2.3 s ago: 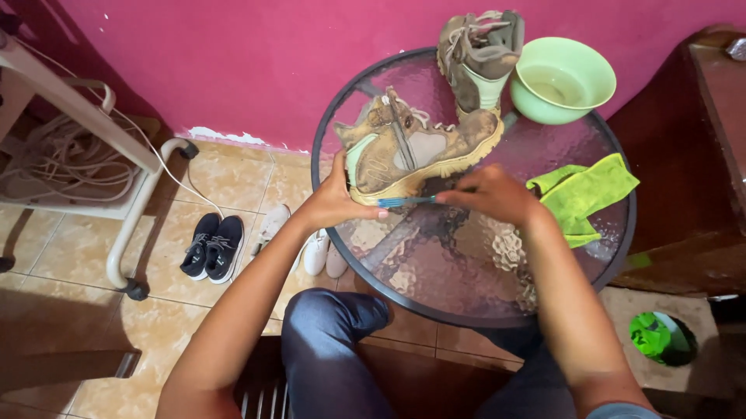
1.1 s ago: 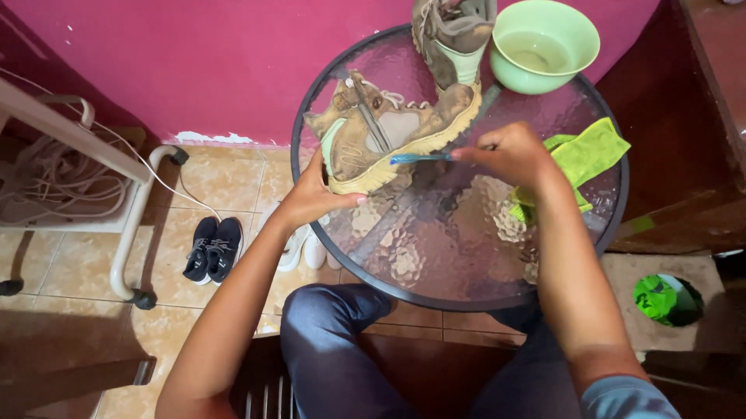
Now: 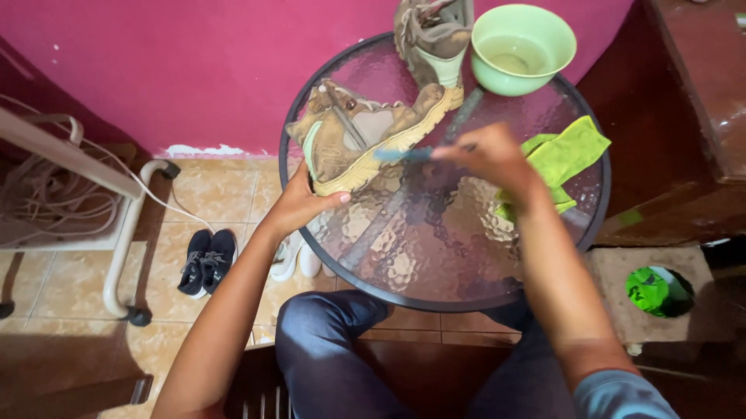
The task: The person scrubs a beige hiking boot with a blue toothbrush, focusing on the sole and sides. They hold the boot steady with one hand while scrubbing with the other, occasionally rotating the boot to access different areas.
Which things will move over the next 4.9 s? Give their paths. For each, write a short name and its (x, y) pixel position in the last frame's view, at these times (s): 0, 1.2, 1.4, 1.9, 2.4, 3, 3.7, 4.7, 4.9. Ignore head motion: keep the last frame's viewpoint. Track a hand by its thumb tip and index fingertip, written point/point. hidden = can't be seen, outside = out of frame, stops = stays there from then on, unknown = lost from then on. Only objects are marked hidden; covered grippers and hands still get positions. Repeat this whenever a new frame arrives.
blue toothbrush: (415, 154) (416, 159) (403, 167) (419, 157) (419, 164) (426, 148) (417, 147) (449, 132) (459, 124)
right hand: (432, 161)/(453, 172) (437, 159)/(460, 173) (425, 167)/(451, 178) (442, 157)/(458, 170) (443, 165)/(460, 174) (445, 153)/(462, 159) (435, 151)/(449, 162) (459, 131)/(473, 124) (472, 122)/(487, 115)

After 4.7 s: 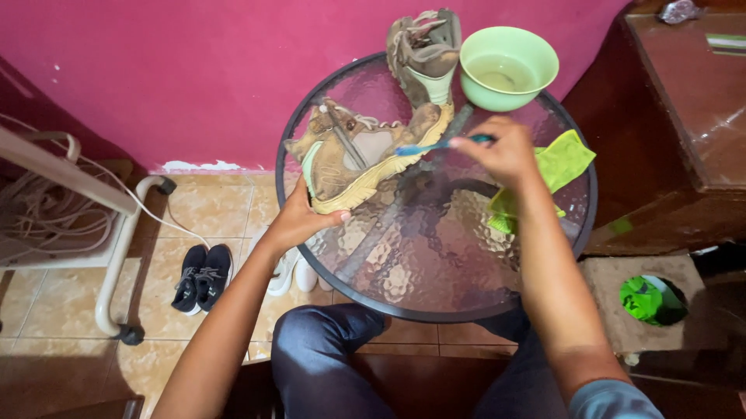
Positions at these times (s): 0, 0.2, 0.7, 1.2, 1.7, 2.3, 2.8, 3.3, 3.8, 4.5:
blue toothbrush: (441, 145) (450, 138) (430, 163) (444, 158) (427, 169) (430, 164) (434, 158) (435, 162) (431, 161) (449, 157)
right hand: (451, 145)/(464, 138) (463, 136)/(477, 129) (436, 162)/(452, 150) (450, 155)/(474, 142) (433, 167)/(452, 154) (435, 160)/(454, 146) (439, 158)/(455, 150) (443, 161)/(460, 149) (436, 163)/(453, 153) (456, 159)/(472, 148)

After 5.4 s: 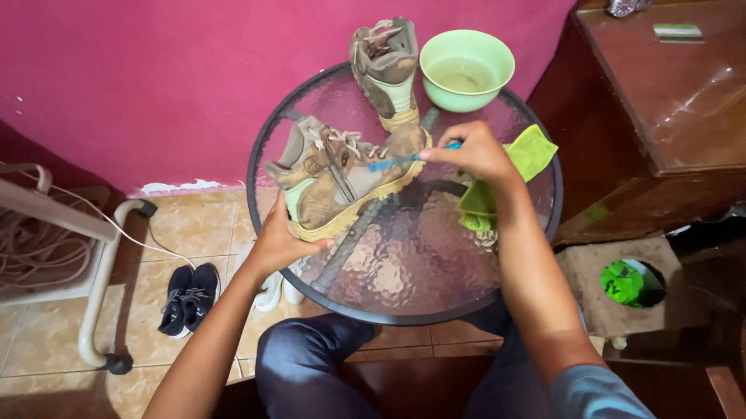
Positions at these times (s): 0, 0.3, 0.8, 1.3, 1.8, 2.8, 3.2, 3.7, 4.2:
beige hiking boot: (344, 180) (347, 188) (334, 168) (333, 167) (332, 163) (329, 163) (329, 160) (331, 164) (335, 165)
blue toothbrush: (411, 157) (412, 159) (407, 158) (386, 172) (415, 150) (415, 162) (418, 159) (425, 155) (430, 157)
left hand: (330, 254)/(299, 189) (334, 251)/(311, 202) (323, 227)/(272, 166) (325, 223)/(280, 167) (323, 220)/(277, 167) (324, 220)/(277, 168) (322, 219)/(278, 170) (324, 222)/(279, 171) (325, 225)/(281, 170)
right hand: (421, 158)/(435, 152) (421, 160)/(433, 155) (417, 157)/(433, 150) (394, 169)/(411, 159) (423, 153)/(445, 144) (424, 161)/(442, 147) (425, 166)/(443, 155) (435, 155)/(452, 145) (440, 156)/(456, 147)

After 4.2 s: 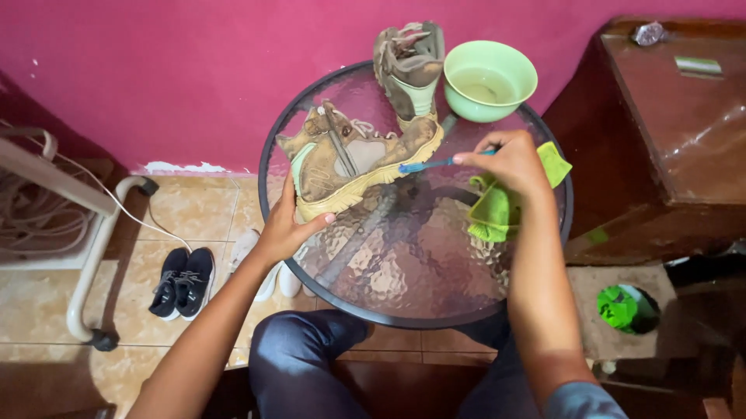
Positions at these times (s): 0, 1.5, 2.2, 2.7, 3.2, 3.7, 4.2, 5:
blue toothbrush: (445, 162) (463, 145) (455, 146) (462, 138) (454, 144) (441, 161) (458, 149) (427, 170)
right hand: (456, 162)/(472, 155) (471, 146)/(487, 146) (464, 148)/(476, 150) (475, 141)/(486, 147) (466, 143)/(478, 146) (450, 161)/(465, 155) (464, 147)/(483, 143) (432, 169)/(452, 157)

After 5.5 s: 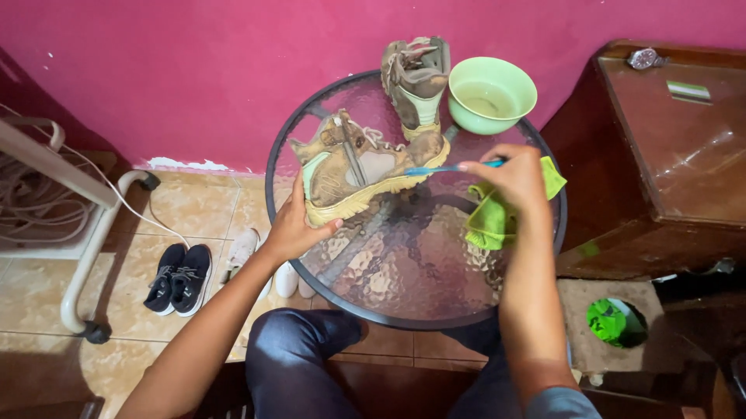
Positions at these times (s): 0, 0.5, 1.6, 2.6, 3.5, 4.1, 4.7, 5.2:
blue toothbrush: (452, 169) (462, 160) (477, 157) (480, 153) (462, 156) (443, 158) (436, 155) (437, 158)
right hand: (459, 170)/(478, 164) (468, 161)/(483, 157) (527, 127)/(529, 120) (522, 123)/(530, 116) (502, 128)/(511, 121) (482, 134)/(496, 126) (472, 140)/(488, 133) (472, 142)/(486, 135)

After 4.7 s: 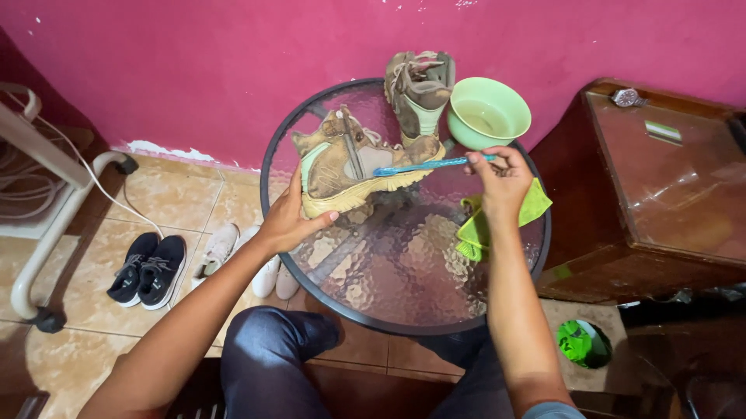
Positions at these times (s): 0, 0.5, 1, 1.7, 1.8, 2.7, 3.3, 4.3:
blue toothbrush: (434, 165) (435, 168) (423, 172) (413, 177) (394, 185) (375, 196) (372, 205) (357, 213)
left hand: (338, 219)/(302, 162) (338, 222)/(302, 161) (337, 222)/(301, 162) (337, 227)/(300, 162) stops
right hand: (470, 154)/(486, 149) (470, 156)/(484, 150) (457, 157)/(470, 151) (450, 161)/(464, 154) (426, 171)/(441, 163) (404, 183)/(418, 177) (407, 197)/(422, 194) (397, 216)/(390, 208)

